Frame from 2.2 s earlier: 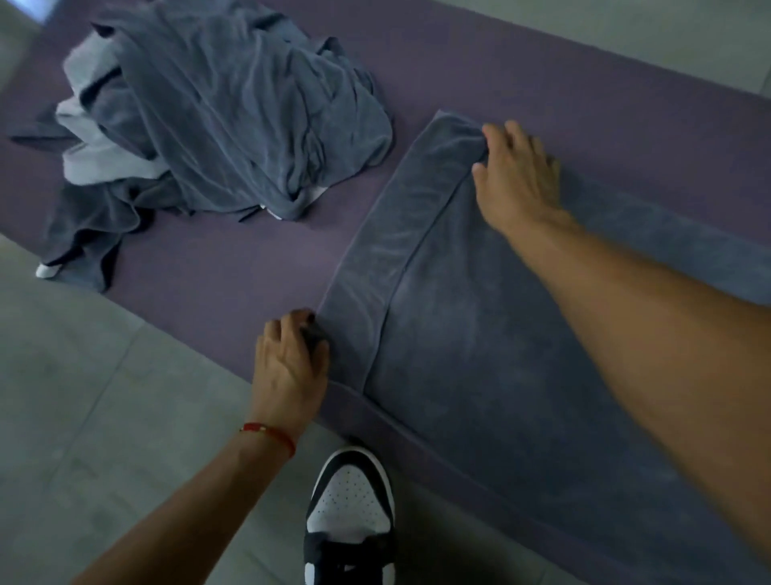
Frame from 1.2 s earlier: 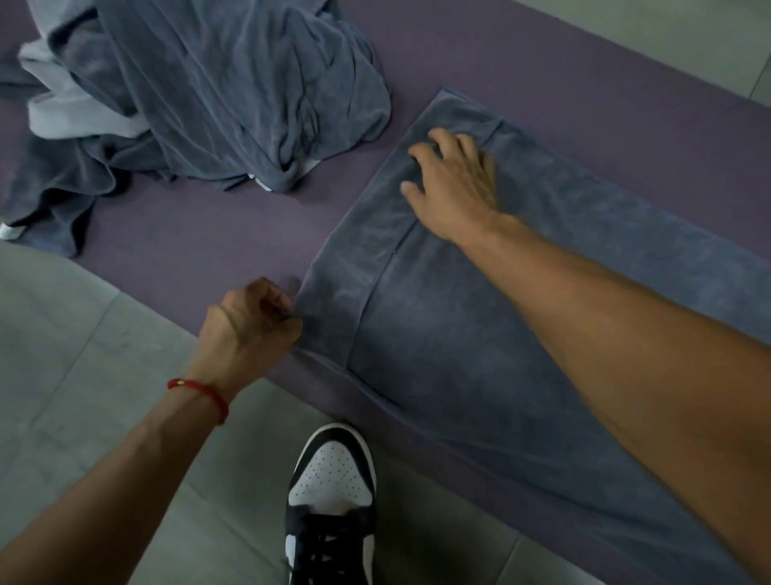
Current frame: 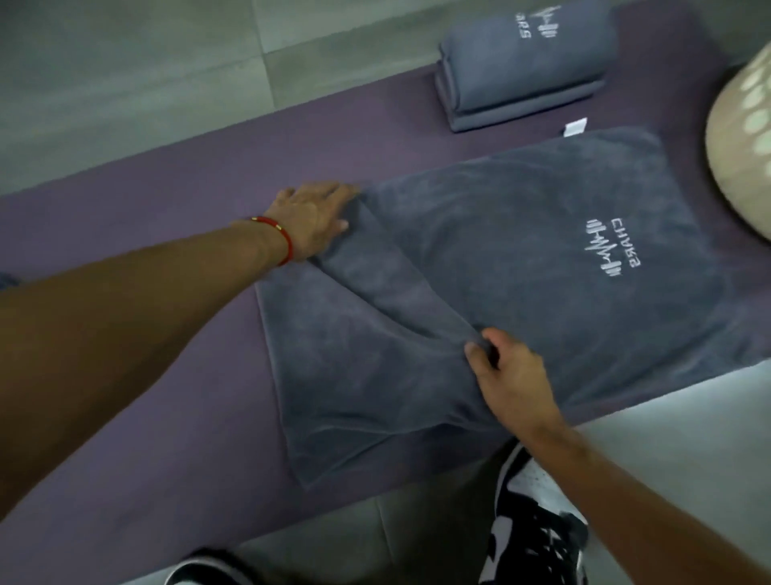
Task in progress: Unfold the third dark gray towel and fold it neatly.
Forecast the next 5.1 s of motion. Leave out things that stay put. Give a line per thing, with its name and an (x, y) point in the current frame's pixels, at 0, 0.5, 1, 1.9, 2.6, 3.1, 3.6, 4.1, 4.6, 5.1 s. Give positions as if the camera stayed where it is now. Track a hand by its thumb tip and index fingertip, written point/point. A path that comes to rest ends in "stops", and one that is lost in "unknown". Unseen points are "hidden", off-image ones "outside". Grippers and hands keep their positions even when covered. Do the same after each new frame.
dark gray towel: (482, 289) (493, 294) (567, 283) (561, 281) (566, 279) (628, 331) hidden (112, 456) (152, 150) outside
left hand: (342, 223)/(353, 187) (393, 179)/(393, 179) (650, 80)/(647, 81) (643, 111)/(651, 115) (655, 115)/(657, 115) (437, 71)/(442, 57) unknown
right hand: (468, 343)/(473, 341) (528, 388)/(524, 371) outside (770, 353)/outside outside outside unknown

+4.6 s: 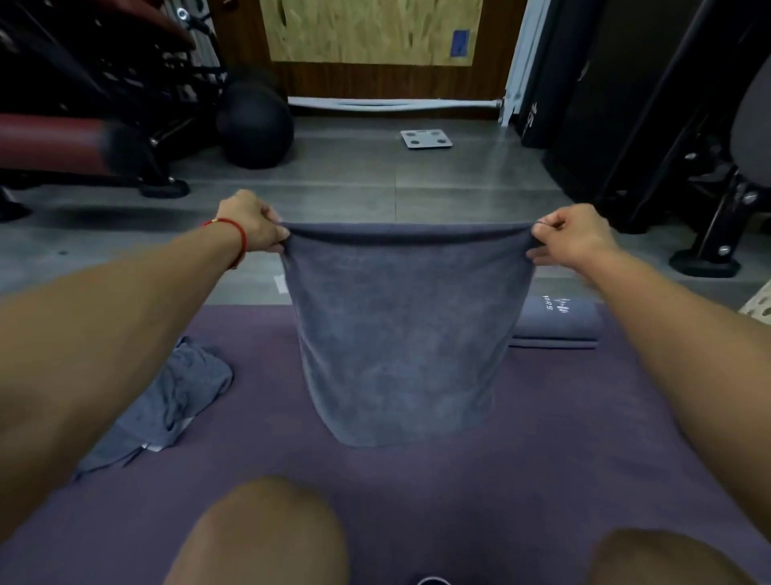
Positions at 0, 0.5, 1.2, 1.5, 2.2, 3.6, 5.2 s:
dark gray towel: (404, 326) (386, 270) (378, 416) (378, 421) (380, 423) (381, 428) (383, 473)
left hand: (285, 235)/(281, 232) (248, 276)/(247, 271) (250, 557)/(264, 538) (284, 501)/(290, 494) (332, 417)/(318, 386) (297, 338)/(297, 334) (267, 539)/(265, 530)
right hand: (536, 230)/(533, 234) (508, 264)/(504, 258) (495, 520)/(487, 513) (483, 519)/(489, 512) (436, 426)/(438, 395) (450, 340)/(449, 335) (500, 532)/(498, 516)

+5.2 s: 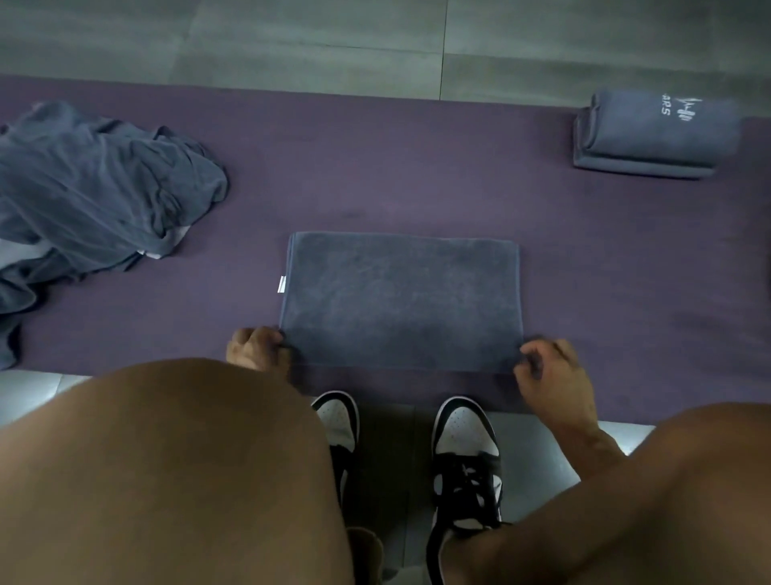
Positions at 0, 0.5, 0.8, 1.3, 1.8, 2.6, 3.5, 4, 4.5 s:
dark gray towel: (402, 302) (406, 300) (406, 300) (403, 298) (413, 239) (409, 241) (360, 218) (348, 233) (351, 235)
left hand: (279, 350)/(278, 342) (361, 271)/(350, 237) (359, 275)/(350, 239) (315, 247)/(306, 239) (367, 188)/(365, 160) (434, 269)/(434, 234) (357, 207)/(352, 200) (305, 257)/(301, 235) (306, 264)/(288, 248)
right hand: (524, 367)/(525, 353) (459, 279)/(474, 242) (458, 277)/(473, 240) (486, 246)/(493, 241) (466, 188)/(472, 163) (496, 205)/(530, 205) (362, 172)/(381, 172) (374, 204)/(372, 177) (381, 193)/(393, 167)

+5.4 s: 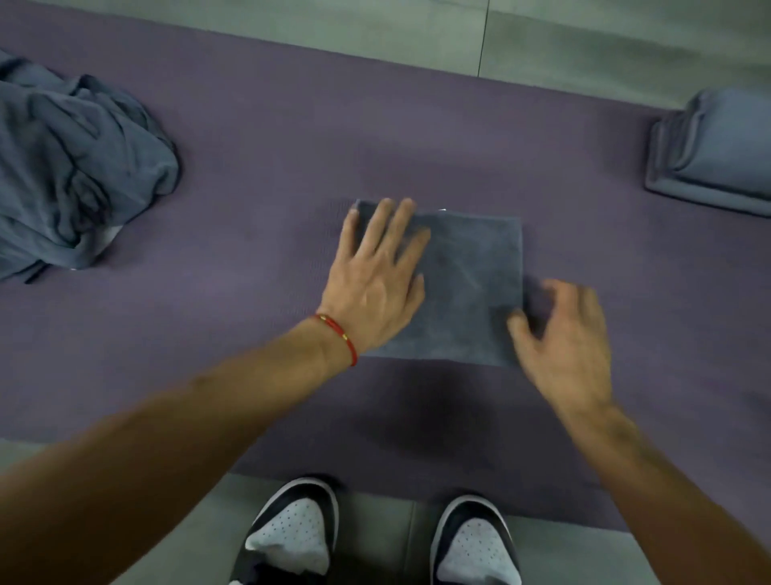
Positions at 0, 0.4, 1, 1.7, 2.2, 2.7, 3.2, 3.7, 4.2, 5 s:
dark gray towel: (436, 285) (433, 282) (431, 276) (434, 283) (427, 272) (470, 249) (470, 249) (429, 278) (473, 286) (752, 236)
left hand: (414, 275)/(414, 232) (409, 291)/(404, 237) (372, 328)/(399, 295) (356, 268)/(357, 270) (351, 247)/(339, 265) (423, 262)/(417, 228) (409, 267)/(409, 234) (378, 264)/(362, 250) (422, 278)/(409, 267) (705, 203)/(671, 209)
right hand: (516, 313)/(539, 292) (461, 283)/(472, 230) (491, 355)/(478, 298) (517, 280)/(511, 287) (511, 245)/(521, 257) (416, 280)/(418, 235) (463, 265)/(485, 235) (481, 267)/(533, 247) (516, 274)/(524, 284) outside

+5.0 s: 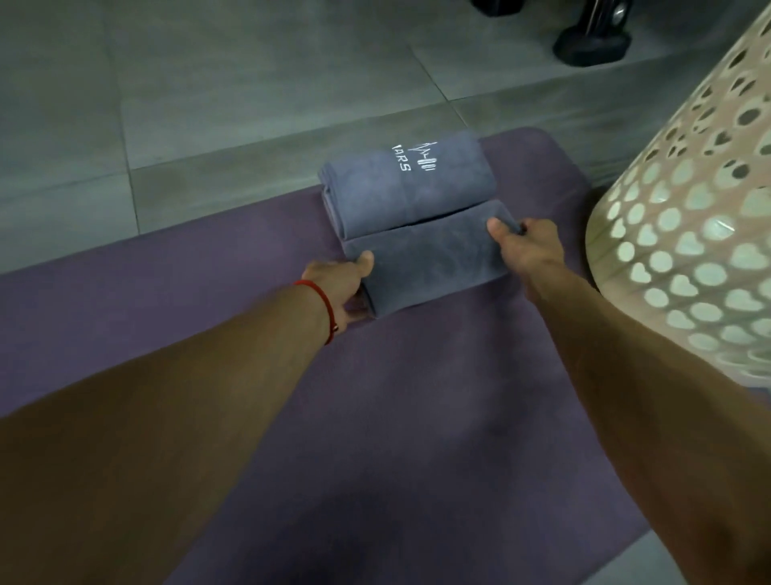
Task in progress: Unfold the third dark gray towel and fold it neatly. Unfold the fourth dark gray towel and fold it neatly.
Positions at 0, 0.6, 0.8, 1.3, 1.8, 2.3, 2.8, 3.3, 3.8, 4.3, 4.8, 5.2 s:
left hand: (376, 256)/(367, 267) (381, 252)/(345, 260) (409, 299)/(411, 253) (401, 383)/(405, 289) unknown
right hand: (487, 218)/(499, 239) (493, 220)/(516, 210) (440, 262)/(458, 226) (434, 261)/(454, 223) outside unknown

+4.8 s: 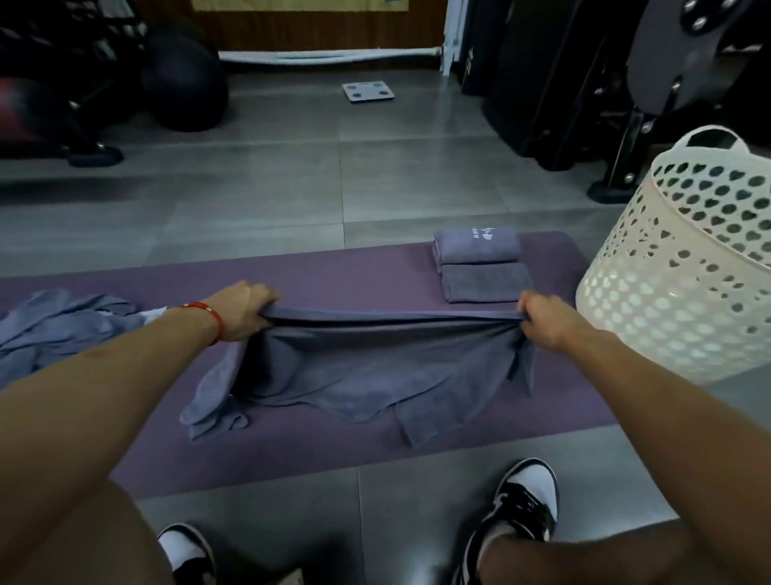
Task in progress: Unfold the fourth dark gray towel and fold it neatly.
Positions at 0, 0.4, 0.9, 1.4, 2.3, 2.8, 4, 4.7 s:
dark gray towel: (373, 364) (369, 360) (349, 357) (345, 361) (347, 362) (358, 368) (388, 378) (394, 367)
left hand: (269, 322)/(267, 310) (231, 330)/(227, 329) (196, 268)/(195, 263) (319, 400)/(316, 373) (429, 411)/(425, 409) (443, 365)/(439, 368) (421, 294)/(417, 292) (423, 268)/(421, 270)
right hand: (527, 323)/(525, 313) (524, 301)/(512, 311) (473, 294)/(473, 288) (498, 350)/(492, 345) (443, 397)/(448, 404) (506, 418)/(510, 421) (458, 411)/(461, 412) (506, 407)/(506, 413)

